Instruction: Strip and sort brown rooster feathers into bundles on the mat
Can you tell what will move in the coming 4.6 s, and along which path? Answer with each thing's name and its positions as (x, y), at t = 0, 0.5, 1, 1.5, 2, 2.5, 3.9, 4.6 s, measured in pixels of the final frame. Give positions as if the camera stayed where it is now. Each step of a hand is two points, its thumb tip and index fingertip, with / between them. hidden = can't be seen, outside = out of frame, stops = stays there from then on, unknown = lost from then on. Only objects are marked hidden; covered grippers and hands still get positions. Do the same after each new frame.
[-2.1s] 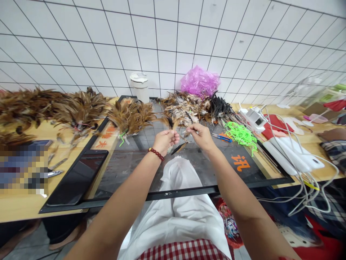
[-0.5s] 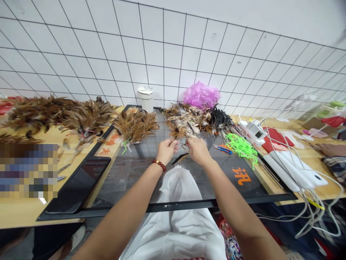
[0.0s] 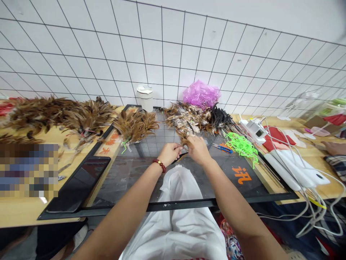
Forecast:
small bunch of brown feathers: (182, 139) (170, 135) (167, 133) (166, 131) (175, 137) (174, 134) (176, 135) (160, 133)
dark-tipped brown feather: (181, 157) (181, 157) (180, 157) (184, 133) (180, 134) (177, 129) (174, 131) (188, 130)
left hand: (183, 150)/(182, 154) (173, 140)/(174, 141) (172, 139)/(172, 140) (173, 138)/(173, 139) (180, 143)/(181, 144) (177, 142)/(178, 143) (181, 141)/(181, 143) (166, 134)/(167, 135)
right hand: (189, 145)/(186, 144) (188, 151)/(188, 151) (191, 155)/(188, 151) (188, 141)/(190, 143) (181, 143)/(182, 143) (183, 141)/(185, 144) (179, 149)/(181, 138) (191, 135)/(191, 138)

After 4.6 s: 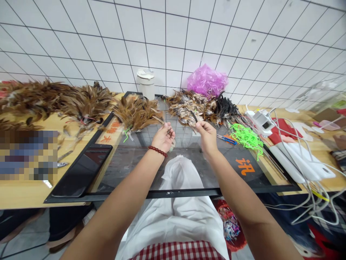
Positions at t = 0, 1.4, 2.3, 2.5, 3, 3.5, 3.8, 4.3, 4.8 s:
small bunch of brown feathers: (163, 121) (191, 128) (182, 138) (184, 136) (187, 134) (180, 140) (184, 148) (187, 147) (182, 143)
dark-tipped brown feather: (194, 118) (195, 125) hidden hidden hidden hidden hidden hidden hidden
left hand: (169, 123)/(170, 124) (191, 138)/(189, 141) (182, 140)/(182, 142) (185, 136)/(184, 139) (189, 133)/(187, 139) (185, 127)/(183, 130) (193, 137)/(188, 141) (195, 138)/(192, 142) (185, 129)/(184, 133)
right hand: (196, 124)/(196, 127) (189, 134)/(188, 138) (184, 138)/(181, 137) (187, 136)/(185, 137) (185, 133)/(187, 138) (184, 139)/(186, 142) (191, 135)/(184, 129) (192, 132)/(191, 135) (224, 121)/(223, 119)

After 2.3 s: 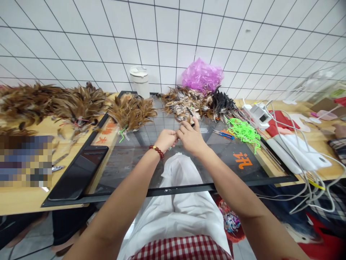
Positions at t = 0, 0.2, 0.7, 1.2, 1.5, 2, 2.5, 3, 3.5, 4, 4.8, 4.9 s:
small bunch of brown feathers: (178, 136) (180, 133) (182, 131) (175, 138) (180, 146) (182, 144) (178, 140) (178, 139) (177, 140) (186, 141) (184, 137) (187, 139)
neon green string: hidden hidden hidden hidden hidden hidden hidden (235, 119) (270, 93) (210, 124) (187, 134) (190, 135)
left hand: (178, 138)/(178, 140) (181, 133)/(180, 136) (184, 129)/(182, 135) (179, 123)/(178, 127) (188, 134)/(184, 138) (190, 134)/(188, 139) (180, 126)/(179, 130) (178, 126)/(178, 129) (178, 126)/(178, 129) (186, 128)/(185, 133) (186, 138)/(185, 143) (190, 141)/(189, 146)
right hand: (180, 135)/(177, 134) (183, 133)/(181, 134) (180, 130)/(182, 135) (179, 136)/(181, 139) (186, 131)/(179, 126) (187, 128)/(186, 132) (220, 116)/(219, 114) (232, 118)/(232, 118) (254, 90)/(253, 94) (209, 116)/(206, 117) (186, 132)/(185, 135) (188, 129)/(187, 133)

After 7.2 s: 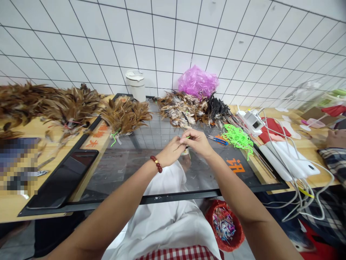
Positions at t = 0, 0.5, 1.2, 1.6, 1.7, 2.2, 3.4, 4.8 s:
small bunch of brown feathers: (183, 143) (181, 142) (177, 130) (181, 133) (182, 134) (178, 140) (180, 144) (172, 130)
neon green string: (188, 137) (184, 139) (181, 141) (183, 141) (183, 142) (178, 138) (182, 139) (177, 139)
left hand: (185, 144)/(186, 149) (183, 138)/(183, 146) (179, 139)/(180, 140) (181, 138)/(180, 140) (182, 139)/(181, 141) (181, 137)/(180, 137) (184, 146)/(182, 142) (180, 136)/(177, 135)
right hand: (181, 140)/(182, 141) (185, 136)/(184, 138) (181, 137)/(177, 136) (183, 139)/(182, 139) (183, 140)/(184, 141) (180, 138)/(182, 139) (186, 131)/(186, 134) (186, 132)/(186, 133)

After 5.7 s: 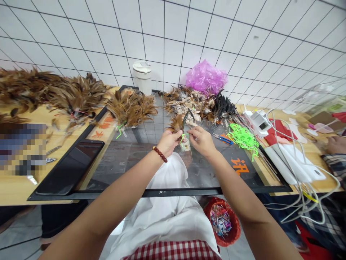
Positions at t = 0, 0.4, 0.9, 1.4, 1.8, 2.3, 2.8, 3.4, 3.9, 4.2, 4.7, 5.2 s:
small bunch of brown feathers: (178, 126) (179, 123) (179, 129) (173, 122) (178, 126) (173, 127) (114, 97) (118, 111) (119, 109) stops
neon green string: (183, 137) (185, 137) (183, 140) (179, 132) (180, 135) (180, 137) (121, 120) (117, 131) (110, 121) (103, 118) (93, 113) (111, 129)
left hand: (186, 132)/(182, 132) (185, 132)/(181, 132) (185, 137)/(182, 135) (179, 131)/(176, 130) (184, 137)/(179, 135) (182, 137)/(178, 137) (118, 114)/(118, 118) (111, 122)/(112, 125) (119, 124)/(119, 129) unknown
right hand: (192, 135)/(186, 133) (190, 137)/(184, 135) (191, 138)/(185, 139) (182, 138)/(180, 138) (183, 135)/(182, 140) (183, 138)/(184, 143) (180, 142)/(179, 143) (179, 142)/(178, 144) (179, 142)/(178, 144) (178, 143)/(177, 145) stops

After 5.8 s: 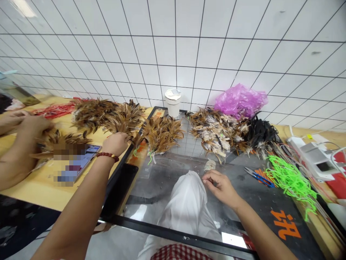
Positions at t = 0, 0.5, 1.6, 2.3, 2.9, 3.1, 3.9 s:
neon green string: (136, 150) (150, 156) stops
left hand: (127, 141)/(129, 142) (140, 141)/(140, 132) (142, 146)/(145, 140) (141, 142)/(137, 145) (183, 152)/(181, 147) (202, 159)/(198, 157) (210, 174)/(207, 163)
right hand: (206, 182)/(204, 183) (206, 182)/(204, 183) (206, 182)/(203, 184) (206, 182)/(203, 184) (207, 180)/(205, 181) (211, 172)/(207, 169) (213, 169)/(211, 164)

